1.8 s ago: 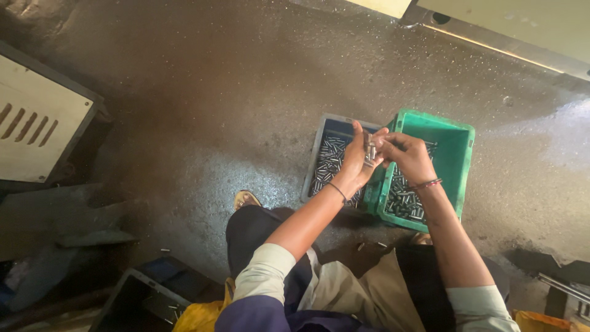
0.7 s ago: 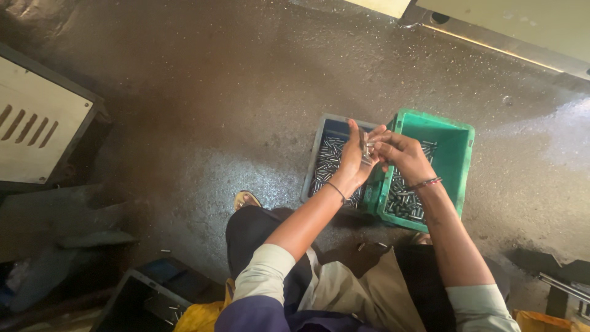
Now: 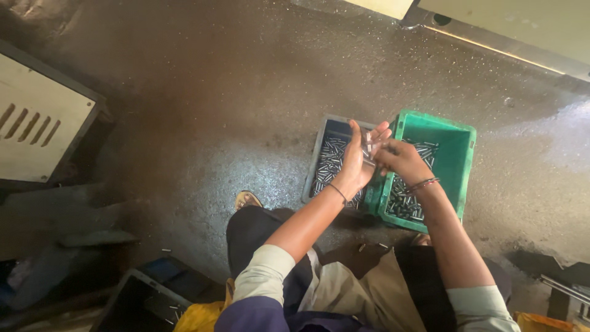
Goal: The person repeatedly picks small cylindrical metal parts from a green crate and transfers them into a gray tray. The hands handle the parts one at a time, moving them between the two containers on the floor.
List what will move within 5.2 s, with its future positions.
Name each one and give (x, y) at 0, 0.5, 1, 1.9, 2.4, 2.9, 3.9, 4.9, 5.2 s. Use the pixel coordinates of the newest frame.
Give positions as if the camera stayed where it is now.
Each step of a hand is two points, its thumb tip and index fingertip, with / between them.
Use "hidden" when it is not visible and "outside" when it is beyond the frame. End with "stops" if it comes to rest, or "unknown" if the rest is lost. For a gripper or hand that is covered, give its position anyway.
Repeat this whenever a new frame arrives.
small flat metal gauge: (366, 144) (368, 144) (369, 144) (365, 141) (367, 144) (347, 133) (367, 141) (371, 142) (347, 126)
handful of small steel pins: (370, 160) (372, 160) (372, 161) (375, 148) (374, 153) (377, 154) (377, 147) stops
left hand: (350, 126)/(383, 128) (356, 124)/(387, 133) (359, 123)/(386, 134) (349, 121)/(374, 134) (355, 124)/(372, 137) (330, 117)/(352, 124) (354, 122)/(381, 130) (359, 122)/(377, 135) (330, 118)/(350, 126)
right hand: (376, 153)/(374, 154) (380, 146)/(374, 145) (379, 141)/(372, 146) (376, 148)/(372, 150) (376, 148)/(375, 139) (383, 141)/(375, 141) (382, 139)/(374, 139) (379, 145)/(377, 137) (391, 138)/(381, 138)

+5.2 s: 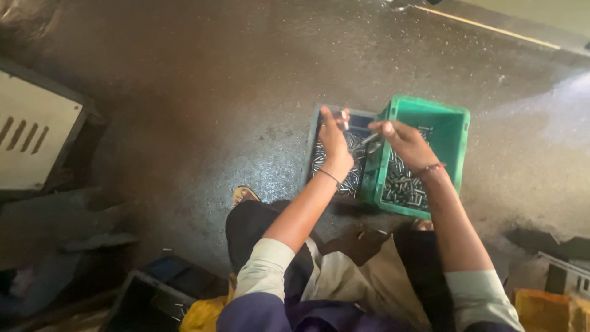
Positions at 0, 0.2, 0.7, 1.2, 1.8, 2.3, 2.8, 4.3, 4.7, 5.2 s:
small flat metal gauge: (340, 118) (346, 121) (363, 126) (370, 127) (371, 129) (371, 128) (370, 122) (372, 137) stops
handful of small steel pins: hidden hidden hidden hidden (396, 171) (441, 147) (441, 141) (381, 148) (381, 149) (382, 141)
left hand: (322, 110)/(343, 117) (330, 112)/(351, 120) (351, 114)/(368, 124) (358, 116)/(370, 129) (360, 118)/(373, 129) (359, 117)/(372, 129) (356, 111)/(370, 122) (359, 119)/(380, 133) (361, 119)/(378, 135) (359, 112)/(376, 128)
right hand: (386, 129)/(375, 130) (405, 118)/(406, 114) (383, 143)/(394, 129) (383, 179)/(383, 156) (381, 175)/(384, 167) (454, 135)/(445, 134) (457, 123)/(447, 120) (385, 128)/(380, 130) (380, 130)/(379, 133) (386, 125)/(373, 132)

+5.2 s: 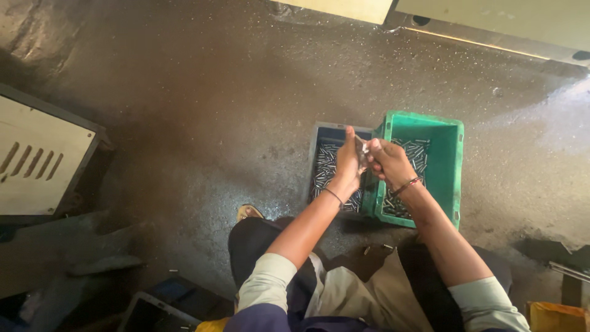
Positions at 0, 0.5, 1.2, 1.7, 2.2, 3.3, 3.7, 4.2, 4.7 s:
small flat metal gauge: (360, 150) (343, 153) (355, 145) (345, 145) (354, 145) (355, 143) (342, 141) (347, 141) (354, 143)
handful of small steel pins: (371, 157) (377, 147) (364, 154) (363, 146) (365, 149) (363, 149) (355, 151) (354, 147) (360, 150)
left hand: (348, 131)/(366, 144) (325, 132)/(342, 143) (341, 127)/(360, 142) (330, 127)/(345, 139) (340, 126)/(359, 141) (341, 124)/(357, 140) (324, 127)/(346, 135) (332, 127)/(355, 136) (342, 127)/(358, 141)
right hand: (373, 142)/(362, 149) (375, 148)/(373, 126) (366, 147)/(361, 144) (369, 149)/(368, 129) (367, 148)/(364, 142) (367, 147)/(365, 142) (365, 151)/(362, 149) (364, 149)/(362, 144) (369, 146)/(366, 144)

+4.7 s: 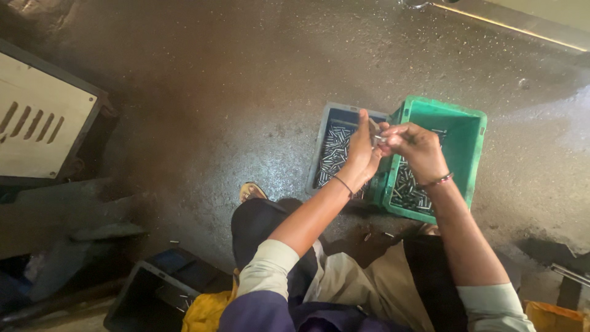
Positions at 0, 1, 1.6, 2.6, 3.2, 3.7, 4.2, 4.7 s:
left hand: (363, 113)/(378, 130) (354, 110)/(388, 118) (363, 112)/(394, 122) (358, 112)/(386, 123) (364, 111)/(394, 123) (352, 108)/(388, 114) (358, 110)/(393, 116) (362, 114)/(394, 122)

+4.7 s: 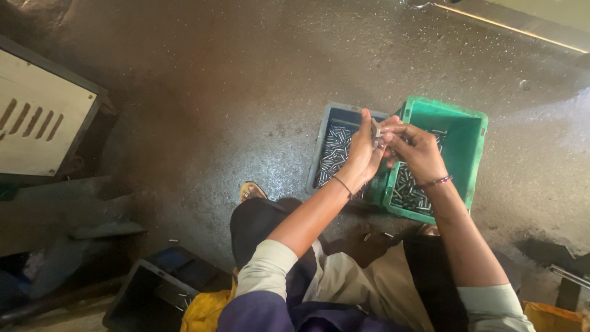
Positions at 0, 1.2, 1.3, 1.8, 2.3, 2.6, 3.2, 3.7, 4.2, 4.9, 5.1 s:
small flat metal gauge: (375, 133) (371, 132) (372, 132) (373, 132) (373, 132) (372, 130) (368, 131) (362, 129) (357, 124) (371, 131) (374, 131)
handful of small steel pins: (382, 140) (383, 138) (383, 139) (384, 140) (388, 146) (384, 141) (394, 148) (401, 154) (366, 131) (383, 139) (383, 140)
single steel pin: hidden hidden hidden hidden hidden hidden hidden hidden (385, 157) (184, 47) (184, 47)
single steel pin: hidden hidden hidden hidden hidden hidden hidden hidden (397, 163) (249, 142) (249, 142)
left hand: (363, 113)/(395, 122) (359, 113)/(391, 117) (361, 113)/(392, 118) (362, 110)/(394, 118) (362, 114)/(391, 123) (362, 111)/(392, 119) (356, 112)/(388, 117) (350, 109)/(379, 114) (343, 104)/(368, 115) (360, 110)/(376, 128) (362, 109)/(382, 129)
right hand: (388, 136)/(382, 132) (390, 141)/(393, 133) (389, 143)/(391, 134) (385, 142)/(384, 135) (399, 129)/(387, 137) (382, 148)/(382, 141) (404, 147)/(400, 139) (413, 149)/(414, 145) (404, 151)/(401, 142) (387, 144)/(389, 137) (386, 145)/(386, 136)

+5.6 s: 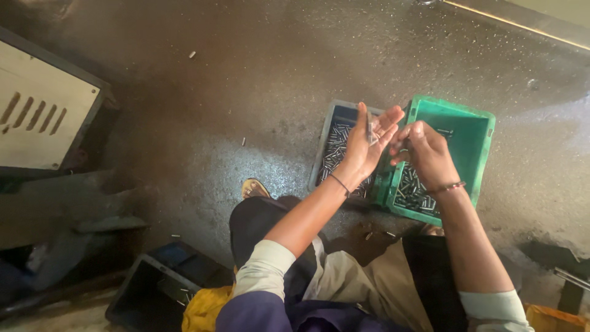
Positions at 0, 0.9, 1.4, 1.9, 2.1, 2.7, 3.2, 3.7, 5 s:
handful of small steel pins: (404, 148) (391, 141) (386, 140) (384, 141) (384, 142) (386, 155) hidden hidden hidden
left hand: (360, 104)/(396, 109) (365, 110)/(384, 130) (364, 111)/(392, 123) (364, 113)/(379, 131) (363, 112)/(378, 133) (344, 110)/(363, 124) (354, 116)/(373, 126) (355, 114)/(375, 123) (365, 121)/(379, 136)
right hand: (408, 128)/(397, 134) (404, 135)/(390, 136) (394, 140)/(388, 134) (390, 141)/(387, 135) (388, 141)/(386, 135) (390, 138)/(382, 146) (416, 139)/(428, 127) (402, 162)/(414, 147) (390, 190)/(398, 167)

